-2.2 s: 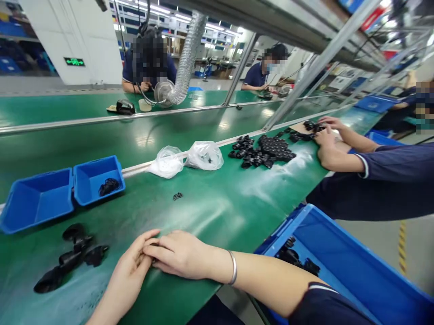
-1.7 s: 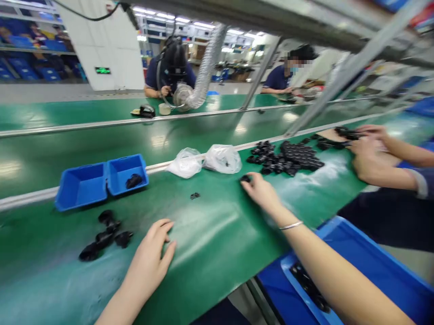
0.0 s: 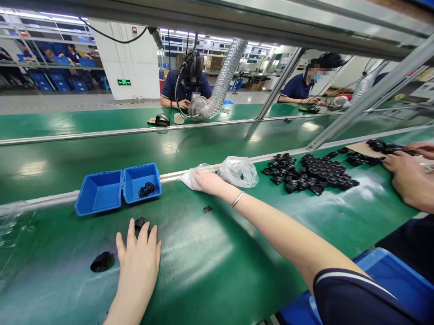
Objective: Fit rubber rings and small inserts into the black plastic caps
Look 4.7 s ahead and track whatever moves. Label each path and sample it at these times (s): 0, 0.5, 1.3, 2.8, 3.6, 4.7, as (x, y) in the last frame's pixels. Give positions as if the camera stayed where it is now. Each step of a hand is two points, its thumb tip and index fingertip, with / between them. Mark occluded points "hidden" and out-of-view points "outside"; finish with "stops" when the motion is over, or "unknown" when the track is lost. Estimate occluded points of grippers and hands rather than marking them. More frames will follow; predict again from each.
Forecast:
black plastic cap: (140, 223) (140, 223) (140, 223) (140, 223) (141, 223) (184, 252)
handful of small white inserts: hidden hidden (196, 184) (192, 217) stops
left hand: (154, 239)/(155, 227) (153, 240)/(156, 228) (153, 243)/(154, 228) (153, 235)/(146, 220) (144, 233)/(149, 223) (192, 260)/(190, 244)
right hand: (199, 181)/(195, 177) (193, 178)/(193, 175) (194, 184)/(196, 190) (191, 233)/(191, 234) (194, 235)/(194, 236) (203, 221)/(203, 225)

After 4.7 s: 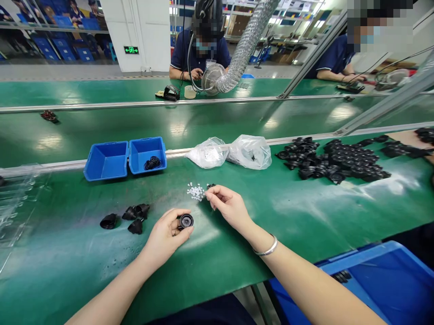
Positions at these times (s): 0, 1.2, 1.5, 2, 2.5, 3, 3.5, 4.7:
right hand: (206, 194)/(206, 199) (192, 226)/(188, 225) (221, 190)/(219, 190) (220, 189)/(218, 189) (215, 195)/(214, 198) (193, 223)/(188, 223) (196, 232)/(186, 225) (200, 225)/(189, 211)

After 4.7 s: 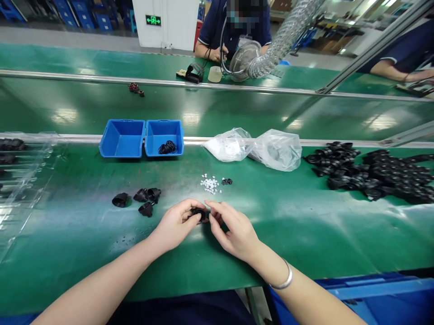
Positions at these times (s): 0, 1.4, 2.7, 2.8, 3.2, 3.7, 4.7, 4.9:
black plastic cap: (153, 195) hidden (198, 215) stops
left hand: (202, 216)/(207, 210) (166, 196)/(171, 184) (200, 222)/(206, 207) (200, 222)/(206, 206) (197, 221)/(206, 203) (206, 223)/(207, 205) stops
right hand: (214, 219)/(205, 203) (234, 189)/(234, 191) (206, 216)/(201, 219) (206, 216)/(201, 218) (206, 216)/(203, 221) (229, 193)/(226, 197) (233, 184)/(230, 183) (233, 184)/(230, 183)

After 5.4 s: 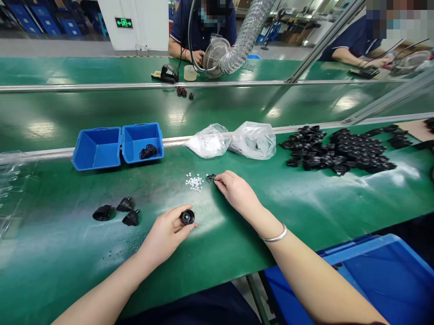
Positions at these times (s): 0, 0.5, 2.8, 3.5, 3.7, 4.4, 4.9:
black plastic cap: (187, 217) (187, 217) (184, 226) (276, 163) hidden hidden hidden
black plastic cap: (131, 218) (131, 218) (131, 218) (149, 214) (153, 213) (185, 220) (180, 215)
left hand: (193, 225)/(193, 208) (194, 225)/(193, 208) (182, 225)/(192, 209) (138, 212)/(132, 211) (152, 217)/(151, 217) (190, 224)/(185, 225) (190, 221)/(186, 208)
right hand: (217, 181)/(215, 181) (218, 182)/(217, 185) (189, 237)/(177, 224) (270, 167)/(282, 158) (255, 167)/(256, 163) (203, 188)/(202, 190) (204, 189)/(202, 192)

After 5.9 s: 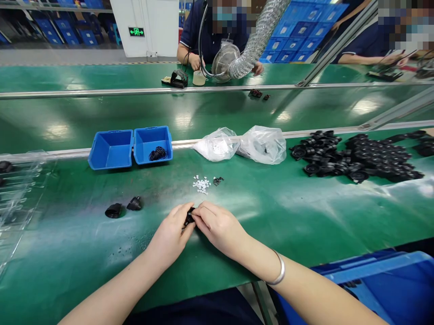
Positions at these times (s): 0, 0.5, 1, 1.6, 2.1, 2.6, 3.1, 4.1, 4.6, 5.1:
right hand: (197, 215)/(193, 218) (195, 215)/(193, 220) (221, 187)/(219, 187) (199, 213)/(196, 214) (194, 216)/(193, 219) (194, 215)/(194, 221) (197, 222)/(186, 217) (197, 214)/(192, 217) (196, 220)/(186, 211) (197, 225)/(184, 209)

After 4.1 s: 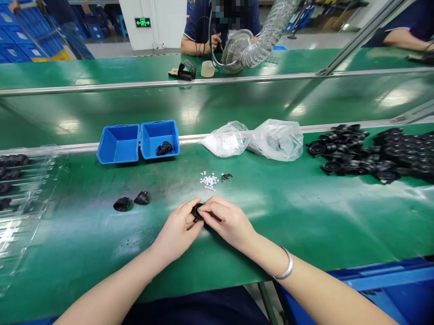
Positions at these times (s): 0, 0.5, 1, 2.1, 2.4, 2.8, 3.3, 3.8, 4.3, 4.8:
black plastic cap: (198, 212) (195, 208) (192, 207) (194, 207) (196, 208) (198, 216) (197, 221) (262, 179) hidden hidden
black plastic cap: (142, 198) (142, 198) (142, 198) (142, 198) (142, 198) (142, 198) (142, 198) (153, 198) (166, 198) (182, 198)
left hand: (202, 221)/(202, 201) (197, 217)/(199, 198) (195, 215)/(196, 197) (202, 215)/(198, 195) (199, 212)/(202, 198) (197, 214)/(204, 200) (196, 218)/(206, 205) (164, 199)/(162, 183) (146, 202)/(162, 186) (187, 204)/(190, 187)
right hand: (204, 211)/(199, 213) (203, 217)/(193, 208) (204, 222)/(191, 205) (212, 216)/(202, 199) (208, 220)/(198, 199) (201, 221)/(193, 208) (201, 223)/(192, 212) (260, 184)/(264, 176) (218, 190)/(217, 191) (218, 190)/(215, 189)

